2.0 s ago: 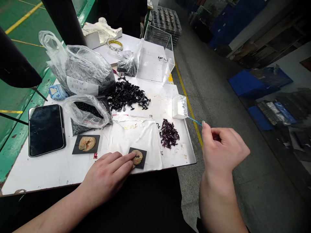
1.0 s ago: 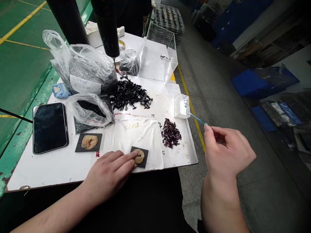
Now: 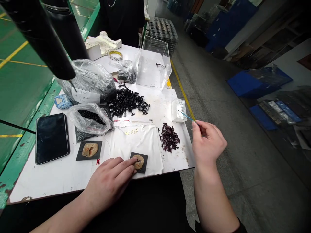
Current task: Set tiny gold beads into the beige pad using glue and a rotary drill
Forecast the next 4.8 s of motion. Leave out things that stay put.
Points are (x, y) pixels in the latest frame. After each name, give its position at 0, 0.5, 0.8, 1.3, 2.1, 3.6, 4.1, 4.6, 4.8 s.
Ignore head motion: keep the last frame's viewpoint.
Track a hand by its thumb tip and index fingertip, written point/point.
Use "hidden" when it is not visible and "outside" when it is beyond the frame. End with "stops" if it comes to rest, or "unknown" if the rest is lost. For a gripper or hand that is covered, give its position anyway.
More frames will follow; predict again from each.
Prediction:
thin blue glue applicator stick: (189, 118) (188, 124) stops
small black forked plastic piece: hidden hidden hidden hidden (146, 155) (138, 164) stops
left hand: (130, 172)/(134, 170) (132, 172)/(133, 171) (132, 171)/(133, 171) (130, 173)/(133, 172) (126, 165)/(132, 163) (131, 174)/(136, 168) stops
right hand: (195, 123)/(194, 122) (190, 131)/(193, 126) (183, 138)/(191, 130) (132, 112)/(128, 113) (151, 153)/(148, 150) (143, 140)/(140, 140) (133, 134)/(134, 136) (134, 133)/(135, 135) (136, 139)/(135, 140)

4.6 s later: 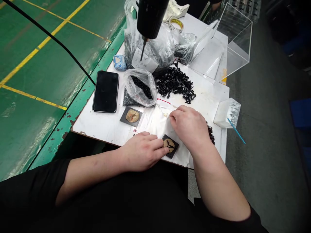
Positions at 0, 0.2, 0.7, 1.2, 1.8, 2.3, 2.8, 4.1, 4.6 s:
black electric rotary drill: (152, 16) (152, 16) (152, 16) (152, 16) (152, 16) outside (310, 147) (297, 159) (280, 154)
left hand: (163, 154)/(167, 149) (163, 154)/(167, 149) (164, 154)/(169, 148) (164, 155)/(170, 148) (159, 148)/(171, 148) (160, 138)/(163, 139) (165, 146)/(164, 145) (169, 161)/(171, 136) (168, 164)/(172, 150)
right hand: (173, 116)/(171, 118) (176, 123)/(174, 124) (176, 150)/(172, 148) (177, 153)/(172, 148) (263, 49)/(290, 16) unknown

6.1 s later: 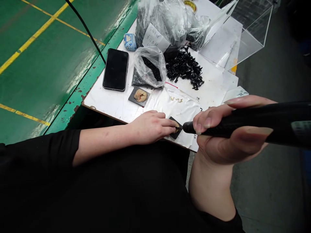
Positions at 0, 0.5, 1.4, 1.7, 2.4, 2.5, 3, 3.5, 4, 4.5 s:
black electric rotary drill: (253, 123) (250, 126) (252, 124) (290, 77) hidden hidden hidden hidden hidden hidden
small black forked plastic piece: hidden hidden hidden hidden (210, 57) (226, 47) stops
left hand: (170, 134)/(175, 130) (170, 134)/(175, 130) (169, 133)/(175, 130) (169, 133)/(175, 130) (156, 102)/(167, 80) (152, 93)/(156, 68) (150, 86)/(147, 64) (156, 73)/(149, 76) (158, 70)/(153, 74) (169, 110)/(162, 114)
right hand: (242, 126)/(232, 105) (229, 129)/(223, 113) (224, 127)/(215, 115) (230, 109)/(232, 88) outside/(284, 36) outside (220, 112)/(214, 108) (204, 116)/(199, 118) (201, 114)/(198, 118) (186, 123)/(181, 123)

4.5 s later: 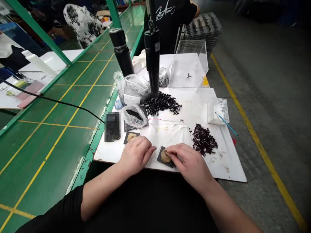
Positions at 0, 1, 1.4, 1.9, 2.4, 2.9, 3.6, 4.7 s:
thin blue glue applicator stick: (228, 126) (228, 126) (230, 126) (240, 118) (245, 117) (232, 136) (194, 151) (244, 119)
left hand: (153, 146)/(149, 150) (163, 163)/(168, 162) (163, 161)/(168, 162) (161, 159)/(169, 158) (159, 156)/(168, 153) (159, 156)/(166, 152) (162, 158)/(166, 153) (160, 156)/(167, 152)
right hand: (171, 152)/(167, 154) (201, 154)/(198, 147) (236, 132)/(241, 121) (250, 120)/(248, 116) (258, 119)/(259, 115) (254, 138)/(260, 136) (206, 147)/(210, 141) (260, 124)/(265, 118)

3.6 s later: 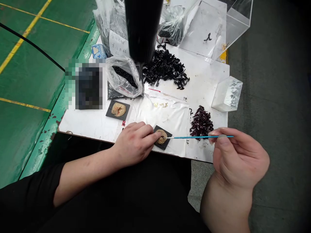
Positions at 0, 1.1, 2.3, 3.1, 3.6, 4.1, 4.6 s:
thin blue glue applicator stick: (200, 137) (273, 109) (240, 116) stops
left hand: (156, 139)/(161, 134) (153, 137)/(162, 133) (149, 139)/(160, 138) (151, 143)/(158, 141) (154, 148)/(160, 142) stops
right hand: (216, 135)/(225, 129) (293, 118)/(302, 111) (178, 79)/(172, 83) (171, 138)/(168, 138) (169, 138)/(167, 139) (169, 140)/(166, 139) (173, 125)/(170, 125)

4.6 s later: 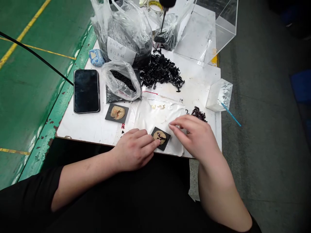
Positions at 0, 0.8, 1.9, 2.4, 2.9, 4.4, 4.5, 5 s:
black electric rotary drill: (167, 5) (167, 5) (167, 5) (167, 5) (167, 5) (167, 5) hidden (252, 64)
left hand: (154, 149)/(160, 142) (155, 149)/(159, 142) (155, 149)/(158, 142) (155, 149)/(160, 142) (155, 149)/(160, 142) (149, 136)/(156, 132) (149, 136)/(154, 133) (155, 140)/(151, 139)
right hand: (171, 126)/(168, 126) (168, 104)/(167, 107) (169, 109)/(167, 111) (167, 143)/(163, 140) (168, 144)/(164, 138) unknown

